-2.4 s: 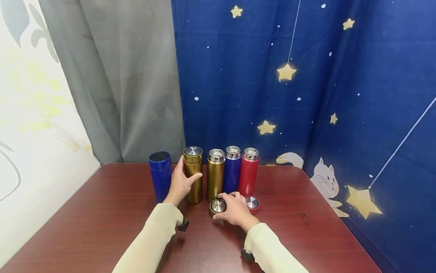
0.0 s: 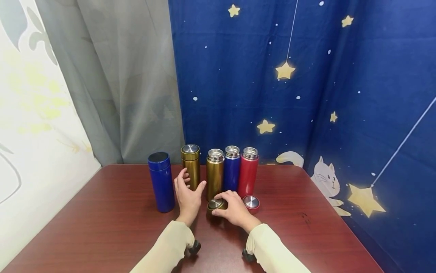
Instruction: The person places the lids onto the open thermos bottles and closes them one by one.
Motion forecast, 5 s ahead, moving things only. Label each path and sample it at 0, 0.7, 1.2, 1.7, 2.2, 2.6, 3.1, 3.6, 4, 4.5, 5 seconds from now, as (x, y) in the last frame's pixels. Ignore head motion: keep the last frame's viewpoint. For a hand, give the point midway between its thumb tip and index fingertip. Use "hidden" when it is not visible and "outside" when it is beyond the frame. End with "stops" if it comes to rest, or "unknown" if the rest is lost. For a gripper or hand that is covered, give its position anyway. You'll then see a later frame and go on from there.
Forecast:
gold thermos body: (215, 177) (215, 177) (215, 177) (215, 177) (215, 175) (215, 177) (215, 179) (214, 182) (214, 184) (212, 186) (211, 188)
gold lid with steel top: (217, 206) (221, 198) (225, 194) (228, 194) (229, 192) (229, 189) (229, 187) (230, 182) (230, 178) (230, 175) (227, 170)
left hand: (191, 175) (200, 175) (204, 175) (207, 175) (209, 175) (208, 177) (208, 179) (208, 181) (208, 182) stops
right hand: (209, 207) (212, 198) (218, 194) (222, 192) (224, 189) (226, 187) (225, 185) (229, 180) (229, 177) (230, 176) (227, 170)

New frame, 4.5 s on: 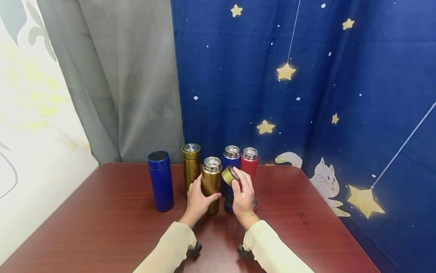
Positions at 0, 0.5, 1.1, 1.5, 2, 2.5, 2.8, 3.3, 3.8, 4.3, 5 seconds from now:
gold lid with steel top: (230, 175) (228, 170) (224, 165) (220, 163) (217, 163) (214, 163) (211, 166) stops
right hand: (230, 176) (228, 170) (221, 165) (216, 163) (212, 162) (208, 162) (206, 165) (207, 168) stops

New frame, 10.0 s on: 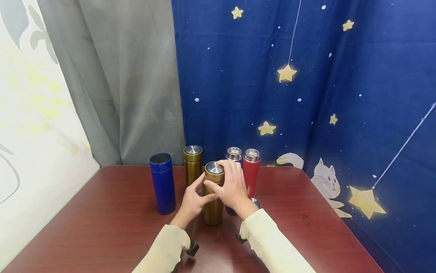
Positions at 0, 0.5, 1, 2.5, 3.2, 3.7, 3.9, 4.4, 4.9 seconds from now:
right hand: (207, 172) (211, 173) (209, 174) (207, 174) (205, 173) (215, 167) (213, 169) (210, 171) (210, 171)

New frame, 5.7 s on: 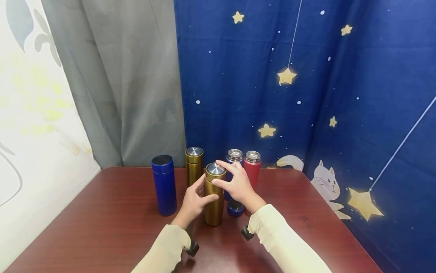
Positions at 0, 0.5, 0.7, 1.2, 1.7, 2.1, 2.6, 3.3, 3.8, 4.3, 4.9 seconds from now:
gold thermos body: (215, 199) (215, 197) (215, 196) (214, 193) (214, 191) (213, 190) (213, 188) (213, 186) stops
gold lid with steel top: (215, 171) (215, 171) (215, 169) (215, 167) (214, 165) (214, 164) (214, 162) (214, 161) stops
left hand: (209, 183) (209, 183) (209, 181) (209, 179) (209, 177) (207, 176) (208, 174) (207, 173) stops
right hand: (210, 171) (209, 171) (209, 169) (209, 167) (215, 170) (216, 175) (219, 182) (223, 194) (224, 199) (225, 204) (227, 208)

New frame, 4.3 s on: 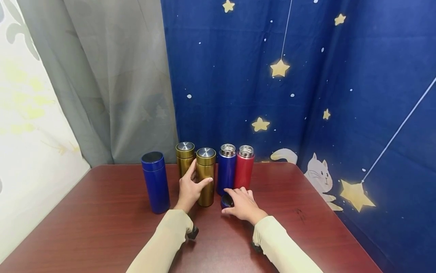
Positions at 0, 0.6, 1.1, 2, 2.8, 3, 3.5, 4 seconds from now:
blue lid with black top: (228, 201) (227, 203) (228, 204) (229, 199) (233, 193) (235, 192) (238, 189) (238, 186)
left hand: (201, 168) (200, 167) (200, 167) (197, 172) (202, 182) (206, 182) (210, 184) (217, 183)
right hand: (219, 201) (222, 204) (222, 204) (220, 198) (224, 193) (225, 192) (230, 188) (230, 184)

